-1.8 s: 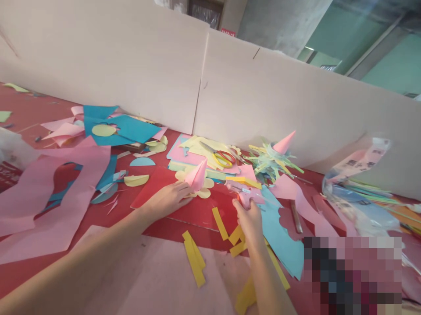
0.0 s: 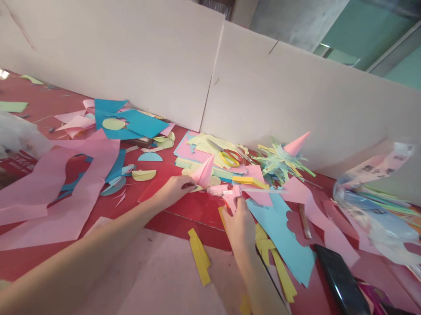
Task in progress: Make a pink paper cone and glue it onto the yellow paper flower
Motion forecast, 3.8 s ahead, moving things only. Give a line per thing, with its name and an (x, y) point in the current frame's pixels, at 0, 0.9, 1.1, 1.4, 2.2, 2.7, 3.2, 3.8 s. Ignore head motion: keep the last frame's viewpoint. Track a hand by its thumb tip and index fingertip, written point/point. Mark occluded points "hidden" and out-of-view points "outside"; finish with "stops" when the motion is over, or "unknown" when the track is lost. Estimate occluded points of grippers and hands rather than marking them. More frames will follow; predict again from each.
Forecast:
pink hot glue gun: (229, 193) (232, 194) (236, 194) (240, 192) stops
left hand: (195, 186)/(196, 188) (196, 186)/(197, 187) (195, 186)/(195, 188) (194, 188)/(195, 189) (201, 196)/(200, 197) (196, 192)/(193, 196) (195, 190)/(192, 195) (196, 188)/(200, 189)
right hand: (226, 207)/(230, 202) (228, 205)/(234, 202) (231, 206)/(237, 202) (233, 201)/(236, 200) stops

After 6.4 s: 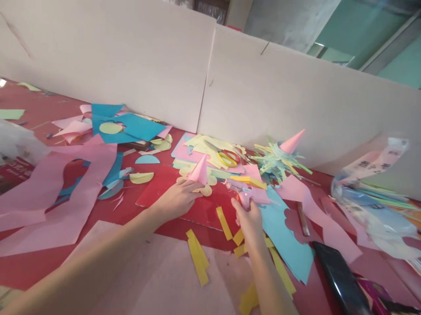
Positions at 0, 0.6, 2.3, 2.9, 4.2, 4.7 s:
pink hot glue gun: (243, 191) (241, 191) (242, 191) (265, 190) (273, 200) (276, 201)
left hand: (192, 194)/(201, 199) (195, 194)/(205, 189) (187, 188)/(197, 185) (197, 189)/(198, 192) (199, 193)/(200, 195) (197, 190)/(194, 201)
right hand: (233, 198)/(239, 202) (232, 199)/(238, 203) (233, 198)/(239, 202) (275, 192)/(271, 198) (253, 194)/(253, 194) (203, 158)/(207, 157)

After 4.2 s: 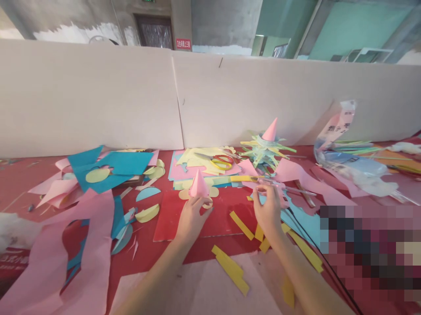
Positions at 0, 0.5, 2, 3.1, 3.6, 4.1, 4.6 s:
pink paper cone on yellow paper flower: (199, 186) (198, 188) (204, 183) (207, 191) stops
overlapping yellow paper strips: (230, 269) (230, 269) (230, 269) (230, 269) (230, 269) (236, 277) (205, 208)
yellow paper strip: (241, 225) (241, 225) (241, 225) (241, 225) (241, 225) (241, 225) (250, 234)
left hand: (209, 208)/(211, 209) (207, 205)/(208, 217) (198, 191)/(199, 193) (209, 206)/(198, 185) (235, 245)/(237, 243) (229, 268)/(231, 269) (212, 208)/(210, 202)
right hand: (257, 190)/(257, 190) (202, 175)/(205, 172) (211, 164)/(208, 166) (242, 196)/(238, 198) (260, 211)/(255, 210) (246, 219)/(244, 209) (237, 221)/(231, 215)

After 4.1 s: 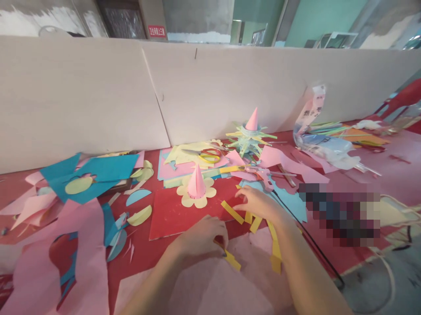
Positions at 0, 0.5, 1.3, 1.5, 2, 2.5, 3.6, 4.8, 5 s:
overlapping yellow paper strips: (231, 259) (197, 202) (213, 207) (214, 205) (214, 206) (214, 206) (210, 206) stops
yellow paper strip: (232, 212) (240, 219) (236, 216) (224, 200) hidden hidden hidden hidden hidden
small bunch of yellow paper strips: (254, 220) (254, 220) (254, 220) (254, 220) (254, 220) (254, 216) (238, 217) (216, 217) (216, 217)
yellow paper strip: hidden hidden hidden hidden (268, 228) (268, 228) (268, 228) (278, 222) (279, 221)
left hand: (224, 252)/(226, 252) (203, 201)/(202, 196) (211, 209)/(213, 199) (210, 205)/(215, 199) (212, 209)/(214, 203) (212, 207)/(214, 203) (206, 197)/(211, 197) (204, 196)/(209, 194) (203, 196)/(208, 194)
right hand: (236, 206)/(234, 197) (228, 210)/(222, 204) (234, 210)/(232, 207) (228, 198)/(224, 193) (233, 199)/(230, 197) (265, 217)/(249, 214) (246, 214)/(246, 213) unknown

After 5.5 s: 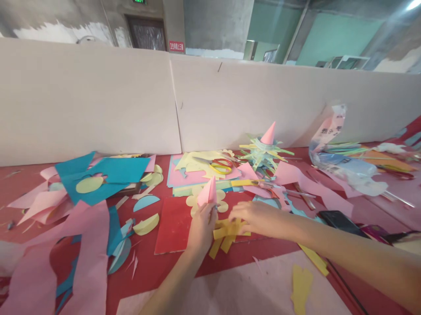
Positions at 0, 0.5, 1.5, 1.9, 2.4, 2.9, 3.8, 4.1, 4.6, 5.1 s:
pink hot glue gun: (278, 192) (278, 192) (278, 192) (278, 192) (279, 191) (283, 191) (260, 195) (255, 195) (254, 193) (258, 192)
wide yellow paper strips: (301, 288) (300, 292) (233, 226) hidden hidden hidden hidden hidden hidden hidden
yellow paper strip: (232, 230) (240, 228) hidden hidden hidden hidden hidden hidden hidden hidden
left hand: (214, 208)/(220, 208) (214, 207)/(220, 207) (216, 210)/(223, 208) (223, 244)/(222, 223) (220, 239)/(221, 225) (218, 242)/(223, 226) (205, 223)/(209, 218) (204, 223)/(207, 213) (206, 202)/(207, 195) (213, 178)/(213, 177)
right hand: (243, 230)/(236, 227) (300, 276)/(286, 268) (238, 229)/(234, 224) (245, 199)/(243, 201) (279, 193)/(283, 199) (286, 191)/(288, 199) (252, 205)/(262, 204) (251, 207)/(260, 206) (250, 202)/(257, 201) (252, 200)/(259, 197)

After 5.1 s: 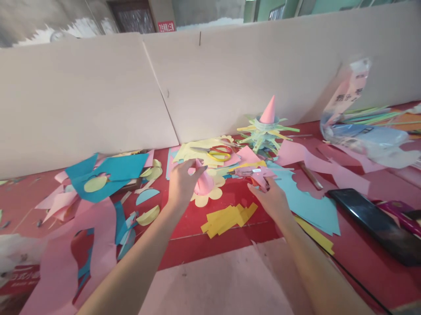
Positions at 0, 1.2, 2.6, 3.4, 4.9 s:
pink hot glue gun: (257, 176) (246, 180) stops
yellow paper strip: hidden (218, 214) (221, 204) (223, 215) (221, 212)
left hand: (204, 167)/(204, 166) (207, 208)/(208, 212) (207, 205)/(208, 209) (211, 211)/(211, 218) (208, 205)/(208, 211)
right hand: (249, 185)/(258, 182) (243, 191)/(253, 189) stops

